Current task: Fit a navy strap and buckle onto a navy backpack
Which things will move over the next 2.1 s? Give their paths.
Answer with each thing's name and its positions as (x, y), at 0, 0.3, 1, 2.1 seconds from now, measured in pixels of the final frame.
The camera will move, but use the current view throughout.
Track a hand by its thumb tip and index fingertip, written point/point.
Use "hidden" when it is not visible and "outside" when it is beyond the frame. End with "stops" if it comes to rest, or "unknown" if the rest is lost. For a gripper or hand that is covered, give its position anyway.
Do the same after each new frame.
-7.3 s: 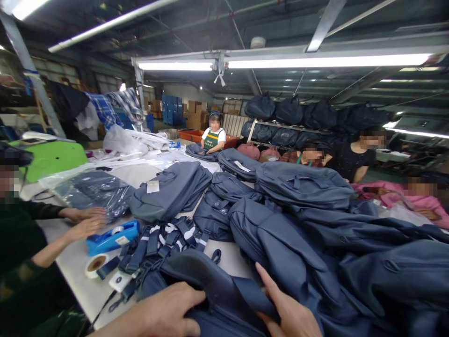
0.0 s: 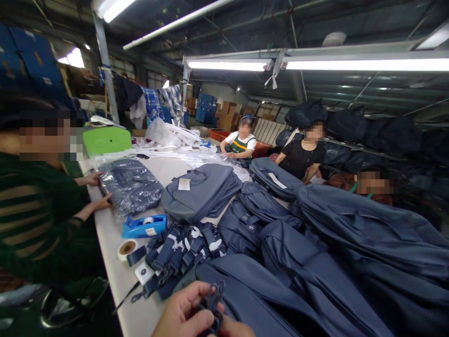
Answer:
navy strap with buckle: (212, 307) (214, 314) (196, 309) hidden
left hand: (215, 317)/(217, 299) (206, 333)/(218, 310) (197, 302)/(199, 298) unknown

